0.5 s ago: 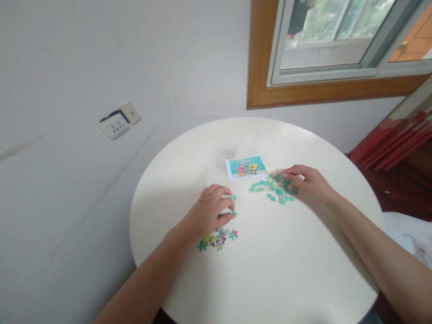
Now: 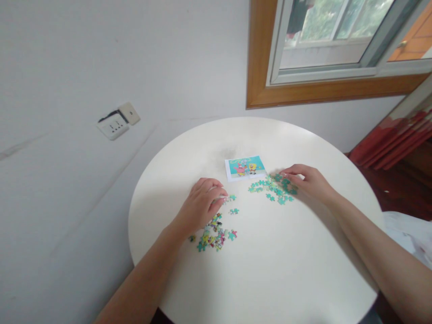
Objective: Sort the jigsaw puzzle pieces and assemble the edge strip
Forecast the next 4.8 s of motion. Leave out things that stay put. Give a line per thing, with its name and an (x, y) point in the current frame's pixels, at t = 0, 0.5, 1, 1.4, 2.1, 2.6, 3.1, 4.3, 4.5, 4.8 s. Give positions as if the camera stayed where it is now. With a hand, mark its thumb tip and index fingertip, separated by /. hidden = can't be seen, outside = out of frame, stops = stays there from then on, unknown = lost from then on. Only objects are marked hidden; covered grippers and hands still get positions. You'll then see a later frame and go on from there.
left hand: (222, 199)/(226, 198) (213, 193)/(219, 192) (230, 217)/(234, 210) (225, 213)/(235, 216) (209, 200)/(221, 202) (210, 201)/(222, 203) (210, 201)/(221, 203) (209, 211)/(211, 205) (212, 211)/(215, 207) (203, 206)/(212, 204)
right hand: (285, 175)/(280, 177) (285, 174)/(280, 176) (285, 175)/(281, 176) (285, 174)/(281, 176) (285, 175)/(281, 176) (285, 175)/(281, 176) (285, 174)/(281, 176) (285, 174)/(282, 176) (285, 174)/(283, 176) (279, 185)/(272, 185)

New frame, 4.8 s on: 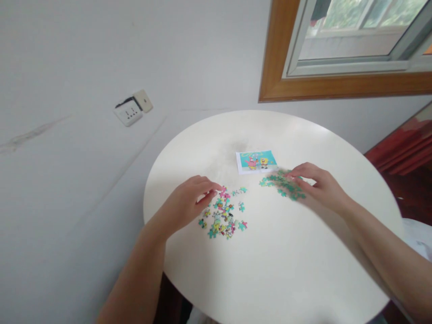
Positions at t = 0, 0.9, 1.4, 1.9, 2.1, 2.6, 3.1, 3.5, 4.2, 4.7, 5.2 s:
left hand: (214, 194)/(223, 194) (210, 230)/(230, 222) (208, 223)/(224, 219) (198, 219)/(216, 212) (203, 221)/(219, 213) (208, 226)/(220, 217) (209, 233)/(224, 227) (201, 225)/(215, 218) (202, 225)/(217, 220) (197, 222)/(210, 212) (215, 226)/(223, 209)
right hand: (292, 179)/(284, 179) (255, 225)/(240, 217) (257, 230)/(245, 227) (256, 228)/(242, 223) (254, 226)/(241, 221) (256, 224)/(240, 218) (256, 223)/(241, 219) (258, 224)/(245, 223) (257, 229)/(242, 227) (256, 231)/(241, 228) (258, 226)/(242, 221)

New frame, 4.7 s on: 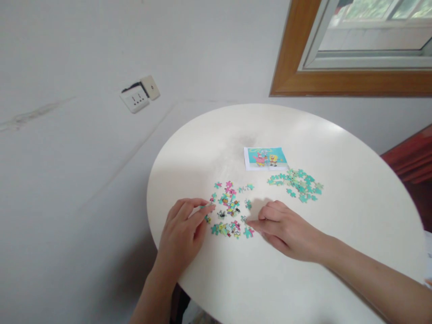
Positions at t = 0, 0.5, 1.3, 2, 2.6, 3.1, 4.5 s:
left hand: (201, 216)/(214, 207) (218, 222)/(228, 205) (211, 220)/(227, 209) (213, 218)/(227, 204) (218, 220)/(229, 207) stops
right hand: (262, 231)/(246, 226) (264, 226)/(248, 219) (232, 213)/(226, 197) (230, 201)/(232, 198) (238, 198)/(235, 198) (243, 212)/(234, 211) (233, 212)/(236, 205)

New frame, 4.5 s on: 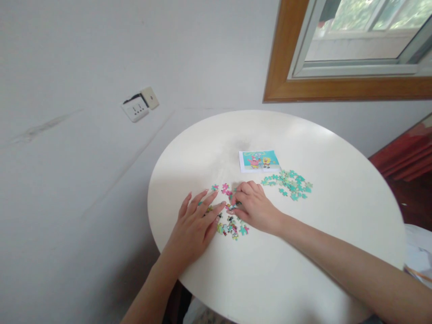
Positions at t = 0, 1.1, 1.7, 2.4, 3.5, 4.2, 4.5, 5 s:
left hand: (217, 218)/(226, 205) (216, 217)/(227, 202) (221, 208)/(228, 206) (195, 199)/(208, 190) (205, 229)/(222, 223) (208, 226)/(220, 221) (212, 229)/(222, 220) (216, 227)/(230, 217)
right hand: (230, 211)/(233, 205) (228, 218)/(231, 208) (228, 211)/(231, 206) (238, 198)/(236, 198) (281, 205)/(273, 205) stops

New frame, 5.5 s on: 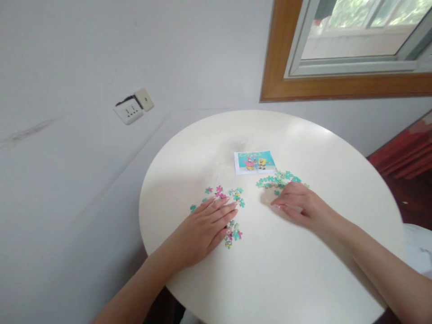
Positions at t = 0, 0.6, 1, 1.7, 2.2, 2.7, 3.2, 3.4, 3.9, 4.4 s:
teal jigsaw piece: (242, 203) (236, 209) (232, 213) (231, 213) (231, 213) hidden hidden hidden hidden hidden
light green jigsaw piece: (240, 191) (240, 191) (240, 191) (240, 191) (240, 191) (240, 191) (242, 190) (255, 194) (262, 183) hidden
left hand: (229, 231)/(241, 214) (235, 223)/(244, 205) (219, 233)/(233, 216) (225, 210)/(237, 196) (221, 223)/(235, 206) (217, 230)/(234, 219) (235, 216)/(243, 196) (247, 219)/(257, 200) (249, 203)/(266, 190) (218, 180)/(239, 169)
right hand: (281, 206)/(273, 208) (282, 206)/(274, 208) (282, 208)/(274, 211) (281, 213)/(274, 216) (275, 235)/(269, 241) (275, 242)/(268, 246) (276, 251)/(266, 252) (279, 239)/(271, 244) (294, 195)/(282, 196) (279, 198)/(266, 192)

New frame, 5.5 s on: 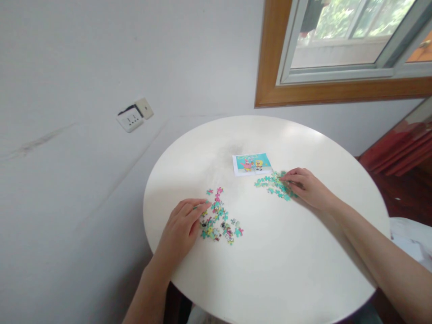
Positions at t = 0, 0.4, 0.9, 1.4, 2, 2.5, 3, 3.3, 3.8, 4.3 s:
left hand: (196, 217)/(213, 205) (201, 216)/(211, 209) (202, 220)/(216, 213) (210, 232)/(217, 224) (213, 232)/(211, 232) (215, 238)/(213, 239) (200, 220)/(209, 214) (190, 216)/(205, 218) (197, 221)/(210, 227) (182, 217)/(195, 220)

